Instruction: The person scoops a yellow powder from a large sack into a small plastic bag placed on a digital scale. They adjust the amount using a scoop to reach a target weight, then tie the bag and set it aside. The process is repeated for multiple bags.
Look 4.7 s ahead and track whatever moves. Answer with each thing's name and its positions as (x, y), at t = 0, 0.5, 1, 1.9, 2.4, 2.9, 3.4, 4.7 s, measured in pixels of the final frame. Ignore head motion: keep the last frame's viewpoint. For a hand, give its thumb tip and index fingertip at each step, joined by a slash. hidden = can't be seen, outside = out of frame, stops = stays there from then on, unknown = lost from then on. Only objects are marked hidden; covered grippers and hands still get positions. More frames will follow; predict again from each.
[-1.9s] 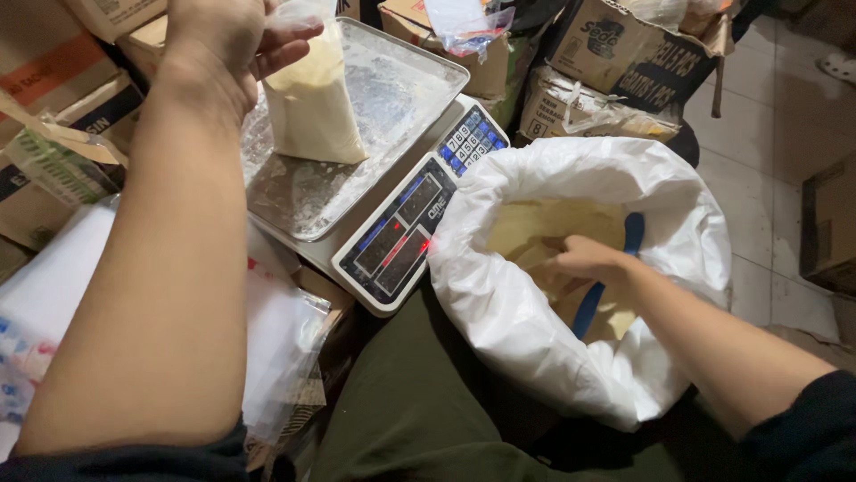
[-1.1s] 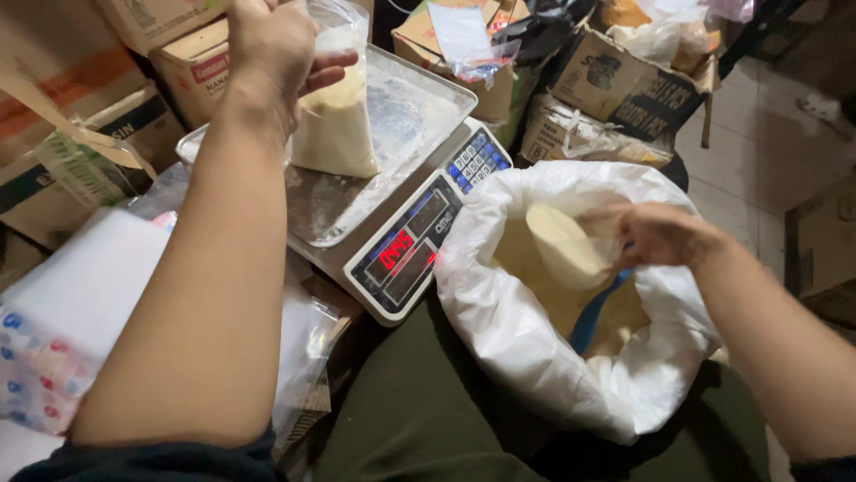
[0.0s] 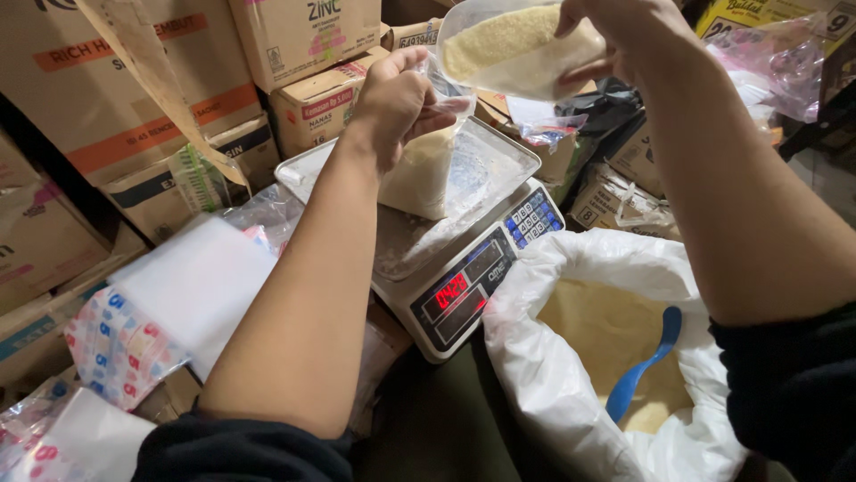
clear plastic measuring cup: (515, 50) (507, 48) (503, 42) (498, 41) (507, 45) (516, 48) (524, 51) hidden
right hand: (561, 18)/outside (550, 6)/(559, 26) (554, 12)/(560, 25) (565, 17)/(567, 20) unknown

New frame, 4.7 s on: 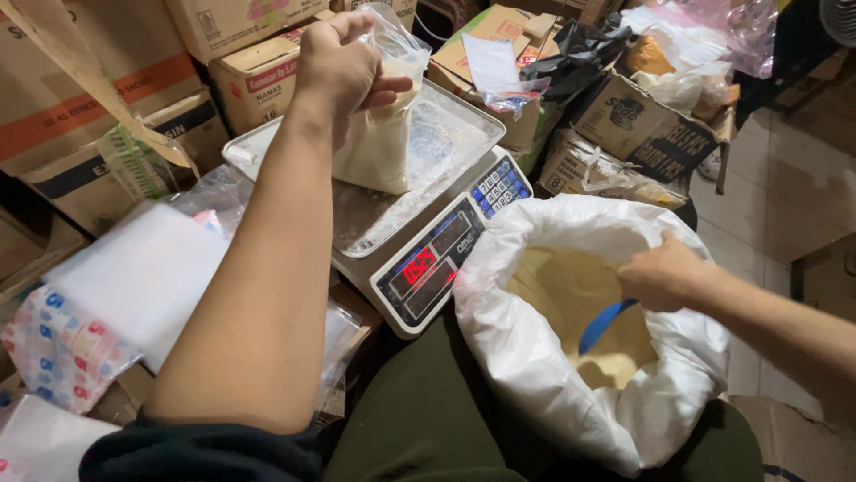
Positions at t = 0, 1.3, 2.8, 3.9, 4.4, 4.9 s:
blue plastic spoon: (609, 317) (407, 42) (472, 19) (609, 275) (616, 175) outside
left hand: (367, 66)/(373, 17) (373, 68)/(368, 9) (379, 48)/(377, 14) (372, 52)/(374, 16) stops
right hand: (649, 296)/(655, 298) (454, 36)/(464, 40) (539, 25)/(538, 38) (655, 277)/(647, 272) (673, 192)/(667, 180) outside

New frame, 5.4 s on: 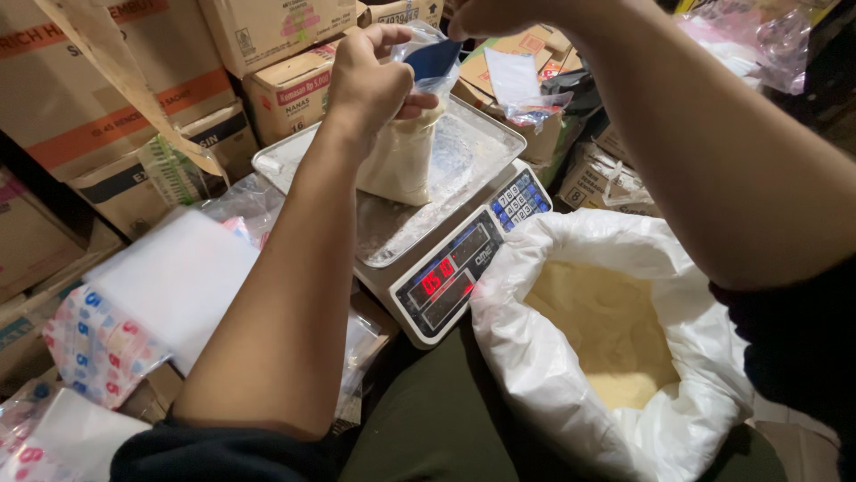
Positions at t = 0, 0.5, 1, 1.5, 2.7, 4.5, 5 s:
blue plastic spoon: (437, 56) (470, 59) (516, 65) (524, 52) (625, 314) hidden (438, 59)
right hand: (453, 34)/(471, 20) (512, 40)/(520, 44) (570, 57)/(575, 64) (586, 52)/(587, 56) (663, 322)/(654, 313) unknown

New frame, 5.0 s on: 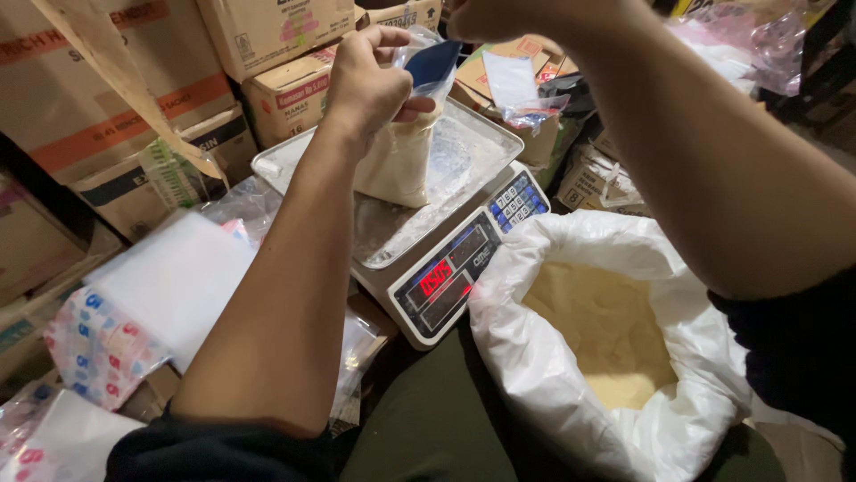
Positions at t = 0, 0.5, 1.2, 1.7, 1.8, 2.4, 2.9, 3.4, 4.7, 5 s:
small clear plastic bag of yellow powder: (404, 137) (402, 136) (405, 136) (405, 140) (404, 141) (406, 134) (399, 135) (402, 122) (477, 153) (493, 159)
blue plastic spoon: (436, 60) (470, 57) (635, 287) (641, 273) (635, 284) (570, 327) stops
left hand: (397, 82)/(411, 40) (398, 79)/(406, 40) (398, 78)/(406, 43) (396, 74)/(396, 72) (396, 74)/(393, 62) (393, 64)/(384, 49) (383, 58)/(378, 64) (371, 19)/(371, 47) (497, 64)/(515, 79) (496, 41)/(510, 81)
right hand: (455, 28)/(469, 20) (531, 34)/(549, 36) (686, 279)/(688, 276) (689, 294)/(676, 284) (687, 292)/(677, 287) (469, 44)/(471, 52) (431, 65)/(432, 49) outside/(429, 1) outside/(467, 12) outside/(488, 20)

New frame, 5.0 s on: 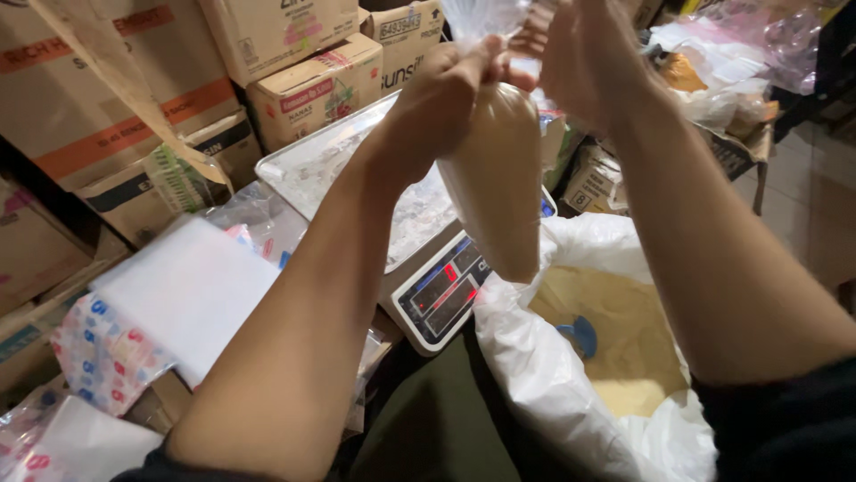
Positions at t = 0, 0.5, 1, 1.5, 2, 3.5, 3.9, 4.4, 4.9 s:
small clear plastic bag of yellow powder: (495, 161) (480, 202) (501, 222) (541, 202) (530, 197) (476, 146) (461, 104) (440, 157) (429, 178)
left hand: (496, 39)/(511, 80) (534, 104)/(530, 122) (544, 100)/(557, 122) (528, 90)/(549, 104) (535, 95)/(549, 116) (481, 45)/(488, 49) (473, 25)/(482, 15) (450, 79)/(439, 77) (418, 104)/(410, 108)
right hand: outside/(488, 17) (557, 47)/(521, 56) (600, 62)/(609, 59) (609, 74)/(622, 87) (576, 82)/(558, 48) (487, 78)/(473, 76) (497, 39)/(497, 58) (454, 64)/(448, 78) (438, 114)/(420, 109)

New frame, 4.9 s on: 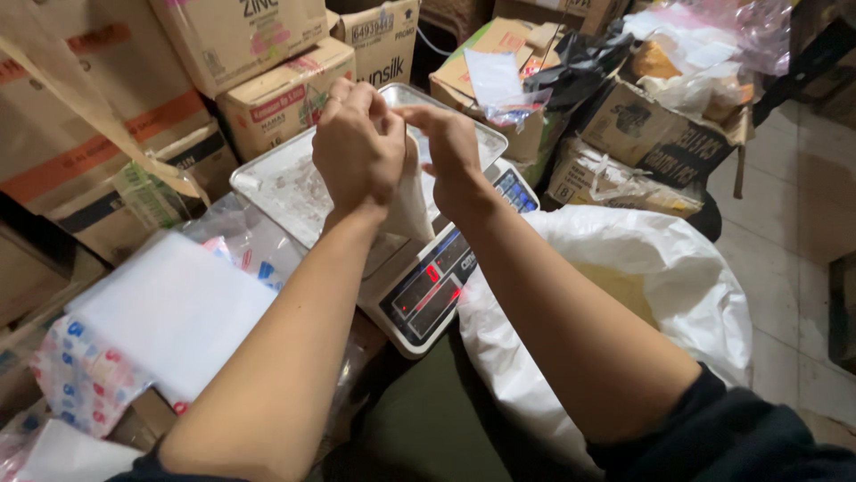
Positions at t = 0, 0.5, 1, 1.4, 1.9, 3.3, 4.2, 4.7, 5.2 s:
small clear plastic bag of yellow powder: (408, 181) (397, 202) (399, 192) (393, 184) (394, 178) (409, 182) (405, 180) (572, 244) (778, 416)
left hand: (391, 108)/(383, 112) (388, 129)/(388, 122) (385, 117)/(333, 88) (385, 117)/(341, 63) (389, 106)/(350, 30) (414, 91)/(415, 108) (396, 100)/(406, 109) (595, 156)/(598, 167) outside/(830, 330)
right hand: (413, 117)/(395, 112) (387, 126)/(398, 123) (394, 121)/(370, 113) (402, 131)/(396, 115) (397, 124)/(394, 104) (427, 81)/(424, 105) (413, 160)/(418, 123) (545, 285)/(548, 242) (764, 409)/(739, 383)

